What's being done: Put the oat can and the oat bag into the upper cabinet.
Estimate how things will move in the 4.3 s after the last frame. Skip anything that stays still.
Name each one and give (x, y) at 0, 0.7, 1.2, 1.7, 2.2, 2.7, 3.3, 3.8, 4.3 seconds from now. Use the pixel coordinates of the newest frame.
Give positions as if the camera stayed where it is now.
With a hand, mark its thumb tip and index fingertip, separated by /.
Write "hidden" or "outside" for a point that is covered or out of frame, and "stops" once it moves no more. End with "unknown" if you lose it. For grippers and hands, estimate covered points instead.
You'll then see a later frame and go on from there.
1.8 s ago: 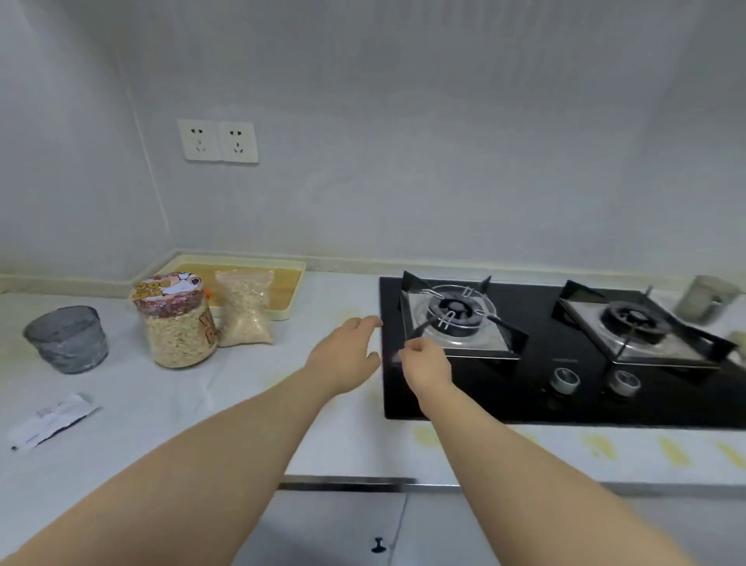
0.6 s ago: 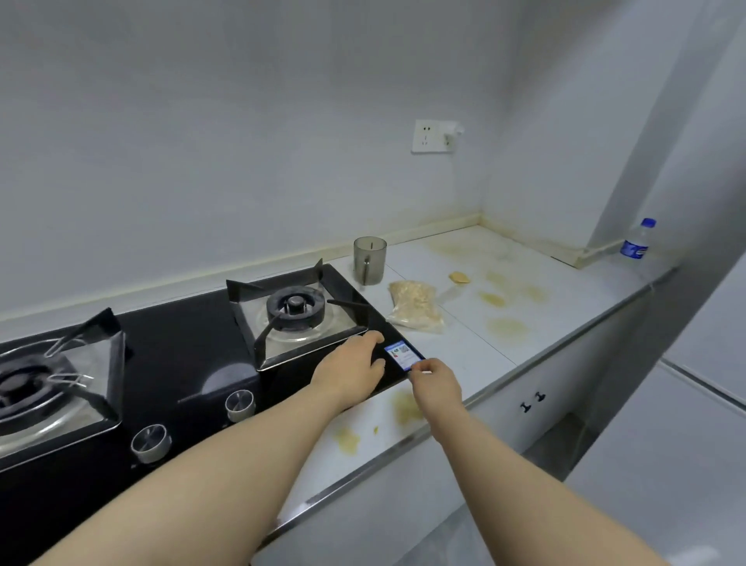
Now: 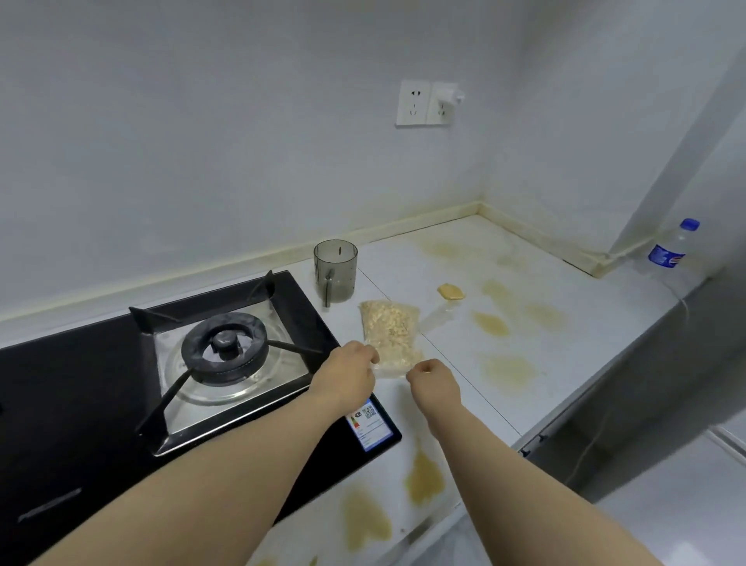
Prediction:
clear zip bag of oats: (390, 334) (387, 324) (311, 289) outside hidden hidden hidden hidden hidden
left hand: (364, 363)/(375, 354) (359, 327)/(361, 325) (263, 241)/(264, 238) outside unknown
right hand: (412, 373)/(413, 369) (420, 329)/(411, 320) (340, 227)/(337, 238) outside unknown

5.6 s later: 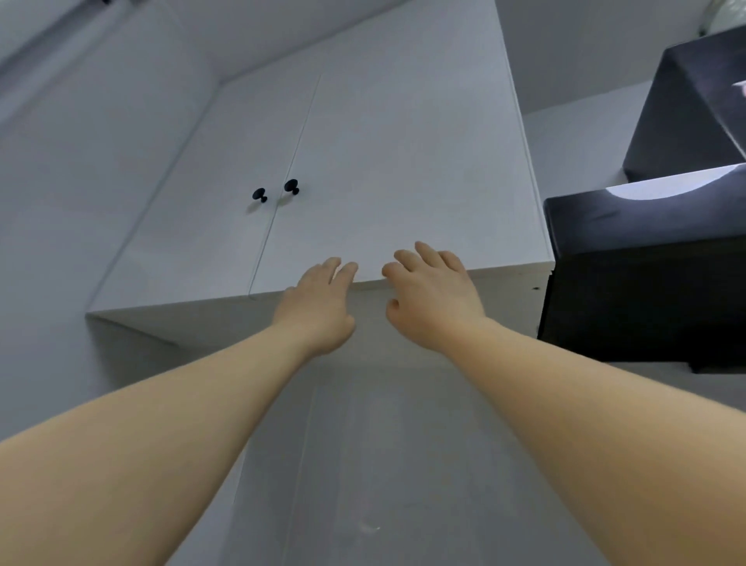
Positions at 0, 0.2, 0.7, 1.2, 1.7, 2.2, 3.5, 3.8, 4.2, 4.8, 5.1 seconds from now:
white cabinet door with black knob: (408, 152) (408, 152) (410, 169) (393, 155) (370, 103) (365, 6) (577, 171) stops
left hand: (342, 306)/(351, 254) (359, 295)/(350, 267) (332, 302)/(340, 253) (314, 249)/(336, 253) (315, 273)/(314, 268) (355, 233)/(351, 206) (410, 468)/(410, 436) outside outside outside outside
right hand: (392, 288)/(386, 258) (383, 284)/(380, 242) (382, 289)/(380, 252) (398, 270)/(384, 225) (415, 253)/(391, 212) (444, 182)/(438, 144) (471, 488)/(482, 462) outside outside outside outside

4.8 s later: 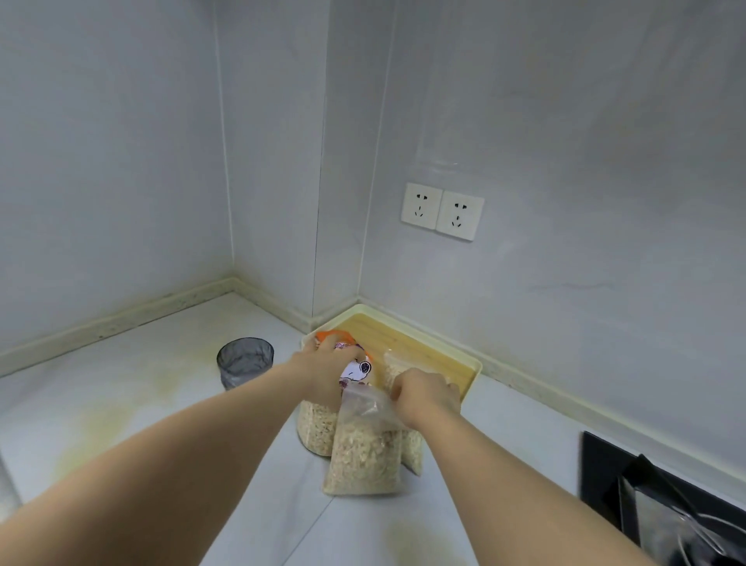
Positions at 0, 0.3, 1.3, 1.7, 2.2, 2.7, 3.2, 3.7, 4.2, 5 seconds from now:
oat can with patterned lid: (325, 408) (335, 400) (296, 220) outside hidden hidden hidden hidden hidden hidden
left hand: (338, 400)/(361, 356) (348, 412)/(360, 342) (337, 206)/(309, 129) outside outside unknown
right hand: (399, 395)/(391, 388) (424, 397)/(411, 394) (283, 258)/(337, 188) (295, 1)/outside unknown

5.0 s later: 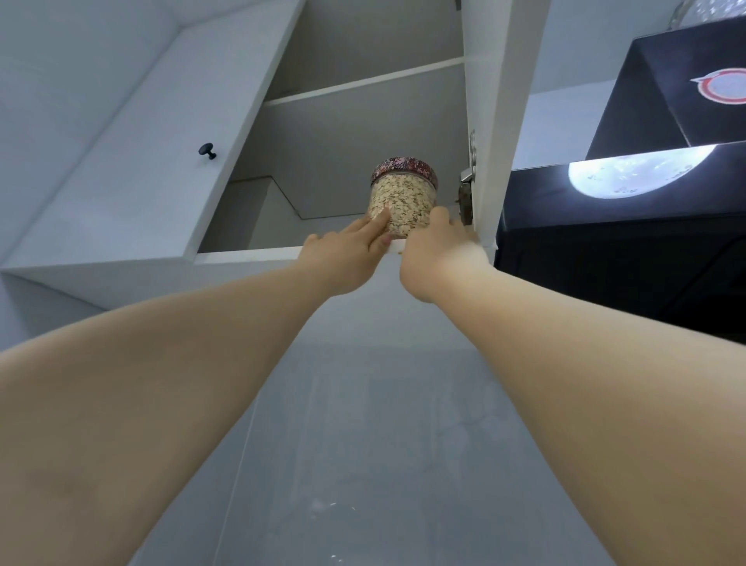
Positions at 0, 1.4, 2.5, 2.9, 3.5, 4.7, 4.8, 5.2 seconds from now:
clear zip bag of oats: hidden hidden hidden outside hidden (49, 420) (86, 311) (193, 166)
clear zip bag of oats: outside outside outside outside outside (172, 436) (196, 343) (285, 150)
oat can with patterned lid: (403, 201) (386, 208) stops
left hand: (387, 229)/(386, 205) outside/(273, 545) unknown
right hand: (419, 251)/(420, 222) outside/(333, 565) outside outside outside (262, 398)/(257, 390) (283, 322)/(278, 314) (354, 154)/(347, 142)

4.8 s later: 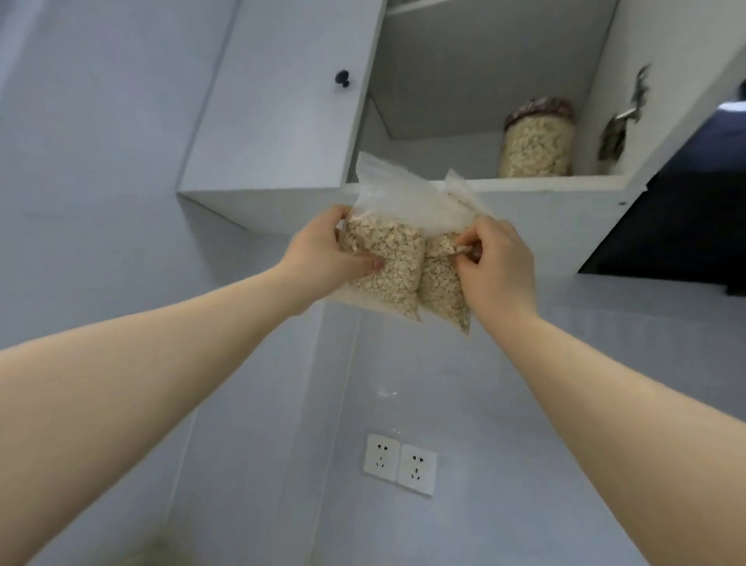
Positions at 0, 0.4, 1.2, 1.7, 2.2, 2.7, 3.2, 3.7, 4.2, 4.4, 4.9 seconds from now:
clear zip bag of oats: (385, 243) (430, 130) (440, 133) (432, 155) (432, 157) (414, 177) (414, 177) hidden hidden hidden hidden
clear zip bag of oats: (446, 266) (513, 118) (475, 167) (456, 175) (472, 165) (517, 154) (517, 154) (517, 154) (517, 154) (517, 154) hidden
white cabinet door with black knob: (694, 76) (694, 76) (694, 76) (694, 76) (694, 76) (694, 76) outside outside outside (506, 5) (519, 50)
left hand: (387, 261)/(367, 216) (426, 133)/(407, 112) (427, 141)/(406, 114) (428, 165)/(428, 162) (436, 172)/(440, 163) (495, 184)/(508, 174) (577, 126)/(603, 109) (626, 37)/(664, 12) (462, 141)/(492, 93) (440, 170)/(481, 107) (431, 205)/(466, 152)
right hand: (466, 251)/(461, 245) (537, 105)/(532, 93) (469, 124)/(466, 114) (462, 160)/(448, 150) (492, 152)/(474, 136) (591, 181)/(577, 188) (709, 61)/(744, 23) (659, 86)/(650, 52) (554, 167)/(547, 92) (534, 192)/(522, 122) (522, 211)/(510, 148)

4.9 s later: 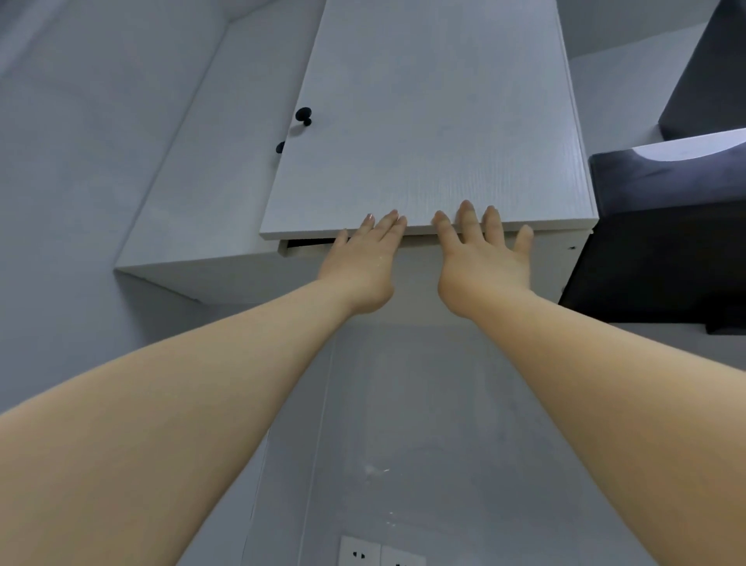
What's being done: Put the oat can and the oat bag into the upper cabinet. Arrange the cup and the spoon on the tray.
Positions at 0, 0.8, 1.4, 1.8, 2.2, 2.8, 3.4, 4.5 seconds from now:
white cabinet door with black knob: (437, 105) (444, 135) hidden hidden hidden hidden hidden hidden
left hand: (369, 262)/(401, 205) (381, 289)/(402, 234) outside outside outside unknown
right hand: (466, 262)/(443, 198) (454, 288)/(450, 229) outside outside outside unknown

